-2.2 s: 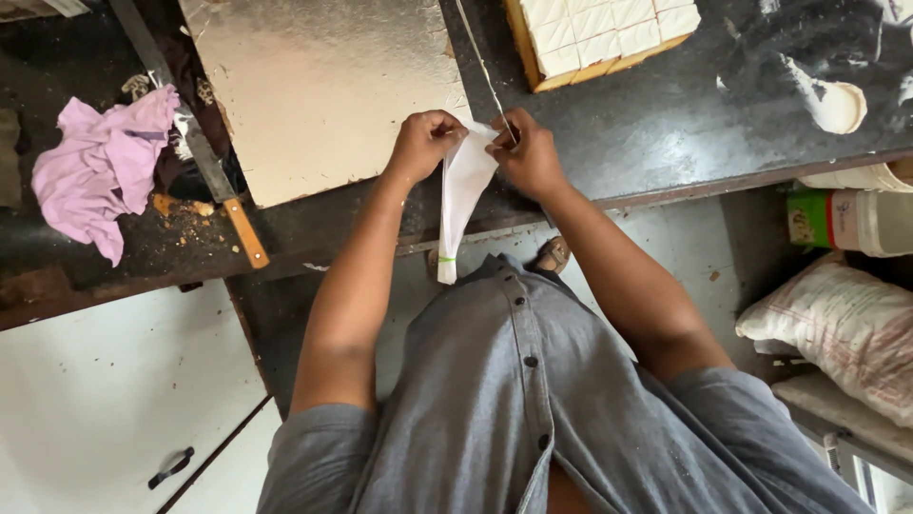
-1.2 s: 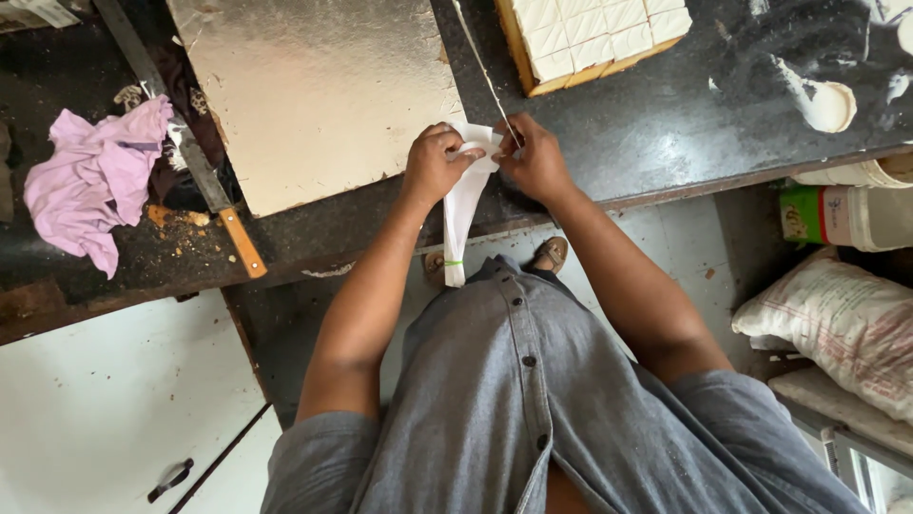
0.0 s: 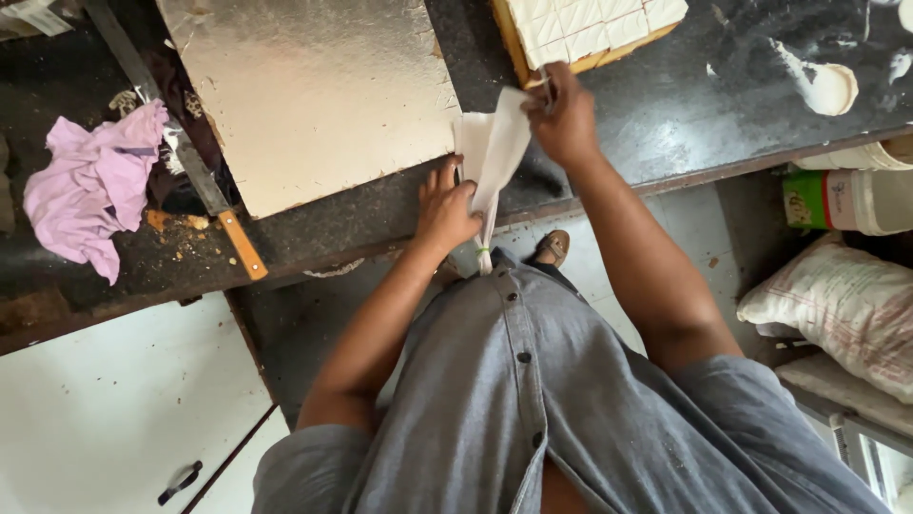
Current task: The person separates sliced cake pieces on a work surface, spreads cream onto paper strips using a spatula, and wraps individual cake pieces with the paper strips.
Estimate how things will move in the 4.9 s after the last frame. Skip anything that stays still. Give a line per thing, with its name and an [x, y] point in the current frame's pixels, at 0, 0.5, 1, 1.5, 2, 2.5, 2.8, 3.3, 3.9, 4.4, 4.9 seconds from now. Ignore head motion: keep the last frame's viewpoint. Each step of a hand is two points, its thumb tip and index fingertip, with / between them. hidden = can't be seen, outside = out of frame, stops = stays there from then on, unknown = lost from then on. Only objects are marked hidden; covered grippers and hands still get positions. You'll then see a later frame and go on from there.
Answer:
bundle of white paper strips with green band: [479, 186] [485, 183] [499, 180] stops
single white paper strip: [501, 150] [582, 124] [650, 142] [637, 170] [672, 167] [663, 153] [679, 141] [682, 144] [678, 146] [670, 146] [694, 126]
black-handled metal spatula: [546, 83] [716, 80] [790, 89] [859, 178] [738, 212] [767, 178] [667, 217] [664, 220] [685, 200] [724, 177] [778, 133]
left hand: [476, 217]/[473, 195] [464, 207]/[480, 167] [615, 190]/[610, 155] [594, 204]/[591, 170] [590, 205]/[596, 186] [584, 208]/[585, 192] [585, 200]/[590, 181] [590, 204]/[595, 186] [581, 205]/[586, 190] [569, 205]/[576, 191] [577, 185]/[578, 181]
right hand: [529, 98]/[539, 75] [656, 102]/[683, 78] [721, 118]/[761, 85] [816, 210]/[830, 185] [723, 248]/[720, 221] [728, 205]/[738, 182] [638, 252]/[644, 224] [638, 253]/[636, 224] [664, 235]/[658, 207] [704, 214]/[694, 186] [749, 173]/[750, 144]

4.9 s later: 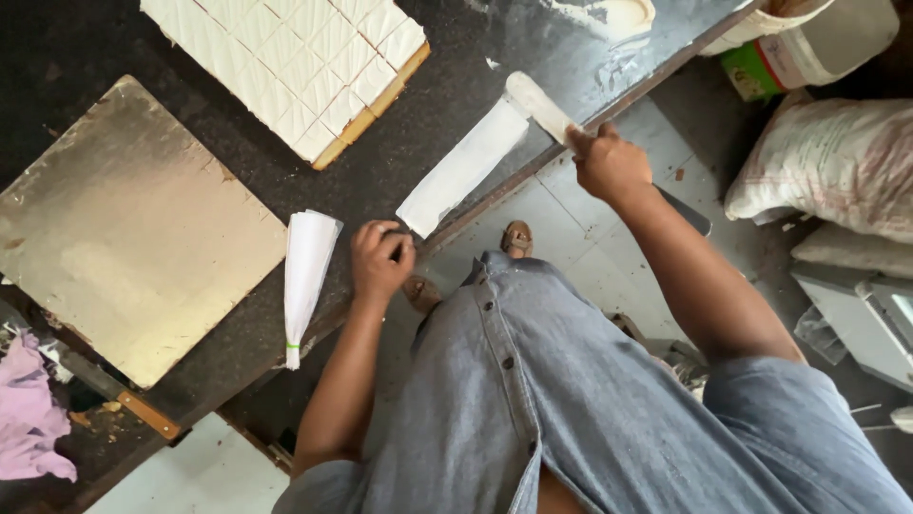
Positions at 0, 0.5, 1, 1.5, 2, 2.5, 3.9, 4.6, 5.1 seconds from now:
single white paper strip: [464, 166] [464, 166] [464, 166] [464, 166] [464, 166] [464, 166] [454, 176] stops
black-handled metal spatula: [564, 130] [558, 15] [596, 43] stops
small frosted cake piece: [405, 46] [405, 46] [430, 51] [545, 90] [534, 101] [536, 107] [489, 149] [465, 169] [471, 169]
left hand: [405, 238]/[404, 235] [402, 205]/[386, 204] [405, 203]/[388, 202] [410, 193]/[393, 193] stops
right hand: [579, 160]/[571, 129] [542, 49]/[548, 24] [450, 73]/[454, 34] [559, 98]/[585, 55] [542, 105]/[562, 72] [550, 102]/[565, 97] [506, 165]/[517, 135] [483, 190]/[490, 166] [491, 177]/[514, 140]

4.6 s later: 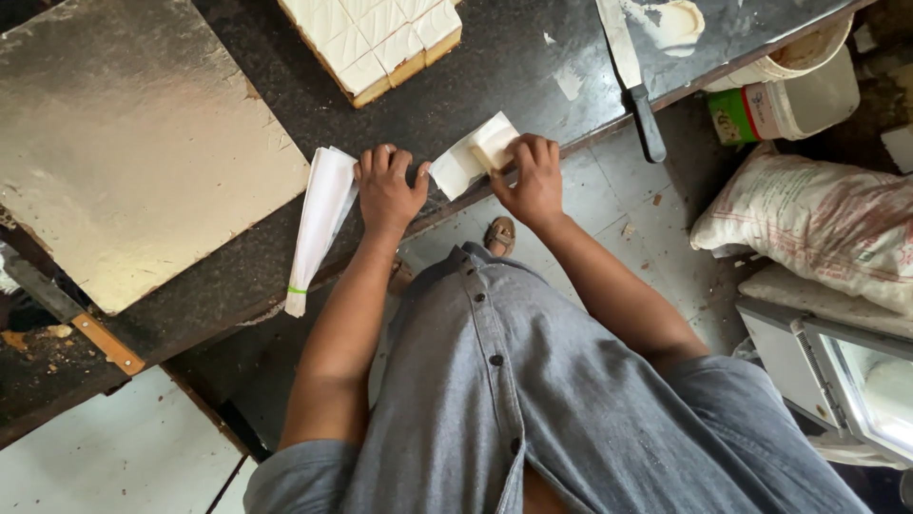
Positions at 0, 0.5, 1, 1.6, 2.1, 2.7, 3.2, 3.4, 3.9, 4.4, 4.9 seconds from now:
single white paper strip: [471, 156] [474, 156] [462, 164] [454, 170] [459, 163] [321, 244] [120, 225] [122, 198] [44, 176] outside outside
small frosted cake piece: [494, 144] [495, 148] [470, 160] [452, 174] [454, 168] [288, 268] [46, 254] [73, 212] outside outside outside
left hand: [426, 166]/[410, 162] [429, 165]/[411, 160] [428, 165]/[412, 161] [414, 160]/[408, 156] [428, 199]/[417, 184] [394, 223]/[333, 168] [256, 205]/[191, 173] [268, 202]/[212, 161] [260, 178]/[178, 110] [198, 82]/[96, 0] [178, 68]/outside
right hand: [498, 174]/[510, 150] [506, 163]/[535, 129] [477, 182]/[504, 157] [484, 173]/[494, 163] [465, 189]/[493, 125] [407, 225]/[404, 134] [277, 187]/[250, 126] [275, 189]/[271, 113] [286, 184]/[282, 117] [343, 184]/[355, 131] [353, 179]/[363, 130]

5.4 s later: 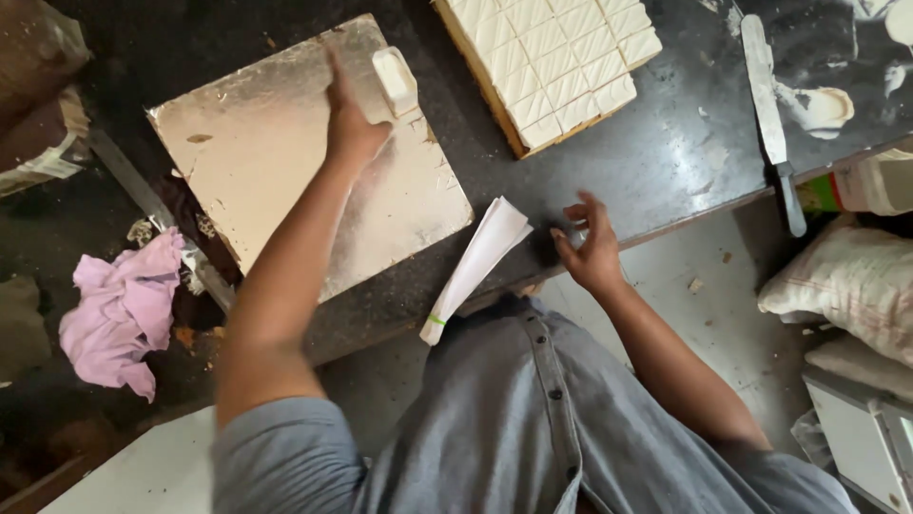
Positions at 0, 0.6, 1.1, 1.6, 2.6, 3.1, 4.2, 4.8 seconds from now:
single white paper strip: [395, 81] [395, 81] [427, 44] outside [568, 156] [602, 140] stops
small frosted cake piece: [395, 80] [395, 80] [426, 41] outside [569, 154] [603, 140] stops
pink cloth: [120, 311] [120, 311] [120, 311] [120, 311] [286, 266] [383, 169] outside [376, 19]
left hand: [391, 122]/[327, 43] [467, 201]/[498, 190] [362, 264]/[342, 266] [216, 319]/[154, 329] [238, 277]/[228, 264] [281, 179]/[226, 169] [310, 190]/[265, 175] [306, 192]/[261, 174]
right hand: [556, 234]/[579, 201] [524, 308]/[512, 241] [427, 78]/outside outside [581, 169]/[624, 136] [390, 204]/[384, 183] [325, 45]/outside [366, 85]/[361, 42]

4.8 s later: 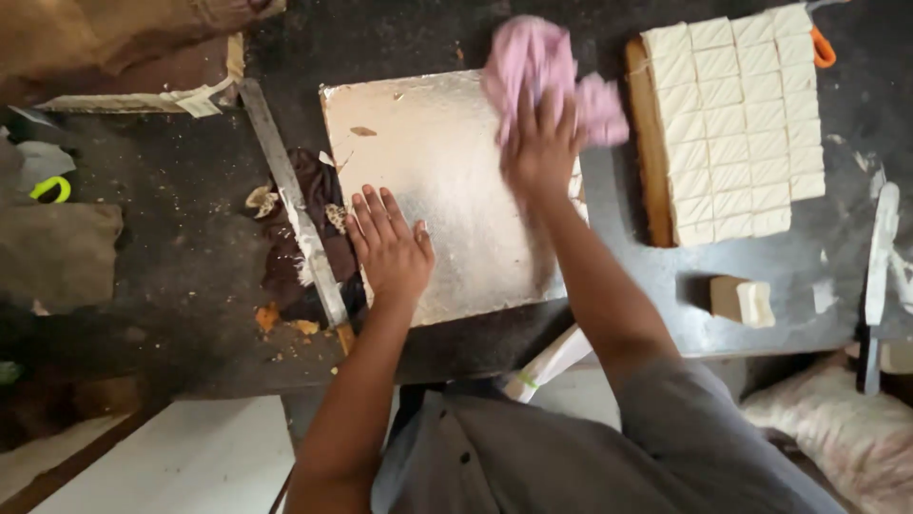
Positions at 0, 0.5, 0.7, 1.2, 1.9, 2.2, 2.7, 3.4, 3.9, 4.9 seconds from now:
single white paper strip: [740, 300] [740, 300] [740, 300] [740, 300] [740, 300] [740, 300] [545, 286] [376, 293] [536, 447] [536, 447]
small frosted cake piece: [742, 300] [742, 300] [742, 300] [742, 300] [742, 300] [742, 300] [545, 286] [375, 294] [542, 452] [542, 452]
pink cloth: [546, 83] [514, 201] [458, 160] [559, 223] [362, 199] [169, 228] [149, 237] stops
left hand: [419, 223]/[380, 191] [415, 194]/[405, 175] [415, 106]/[407, 88] [467, 176]/[460, 105] [323, 161]/[282, 143] [170, 235]/[86, 279] [438, 288]/[383, 243] [394, 278]/[341, 235] [415, 300]/[388, 268] [671, 340]/[669, 331]
right hand: [512, 139]/[524, 99] [478, 222]/[489, 182] [411, 194]/[411, 153] [523, 238]/[544, 203] [555, 235]/[591, 195] [676, 258]/[760, 248] [530, 267]/[565, 208] [410, 241]/[402, 194] [427, 240]/[425, 209] [597, 328]/[595, 326]

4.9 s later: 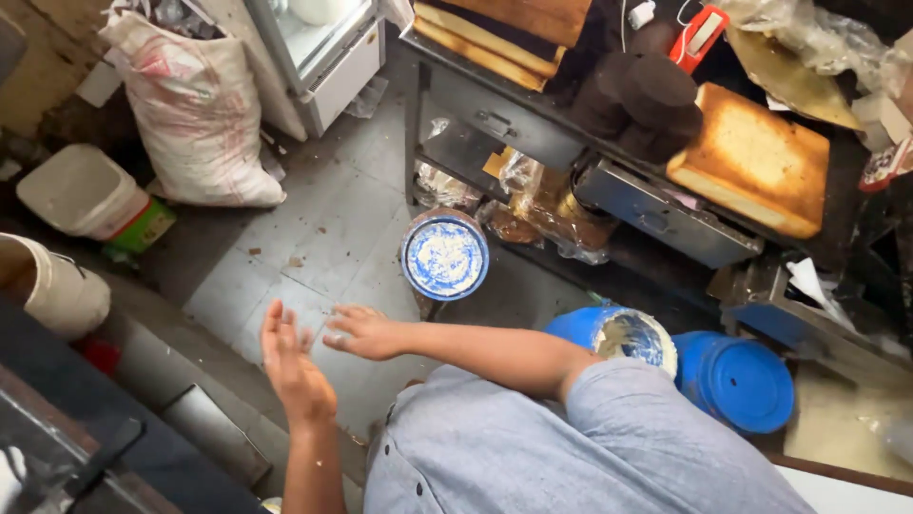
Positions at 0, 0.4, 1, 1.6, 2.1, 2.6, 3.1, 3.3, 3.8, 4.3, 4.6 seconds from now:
bundle of white paper strips with green band: [6, 478] [6, 478] [6, 478] [337, 374] [306, 350] [328, 370] [321, 379] [320, 386] [325, 398] stops
left hand: [282, 330]/[275, 304] [248, 360]/[261, 336] [297, 402]/[257, 438] [366, 386]/[338, 395] [322, 352]/[272, 361] [313, 358]/[294, 372] [296, 364]/[271, 371] [289, 369]/[272, 372] [295, 357]/[278, 363] [291, 366]/[288, 363] [288, 365]/[284, 363]
right hand: [323, 344]/[323, 321] [286, 396]/[238, 359] [315, 323]/[285, 316] [295, 345]/[283, 339] [290, 323]/[281, 312] [297, 330]/[284, 338] [275, 328]/[267, 333] [274, 336]/[263, 340] [276, 338]/[271, 338] [296, 339]/[272, 341] [290, 340]/[265, 344]

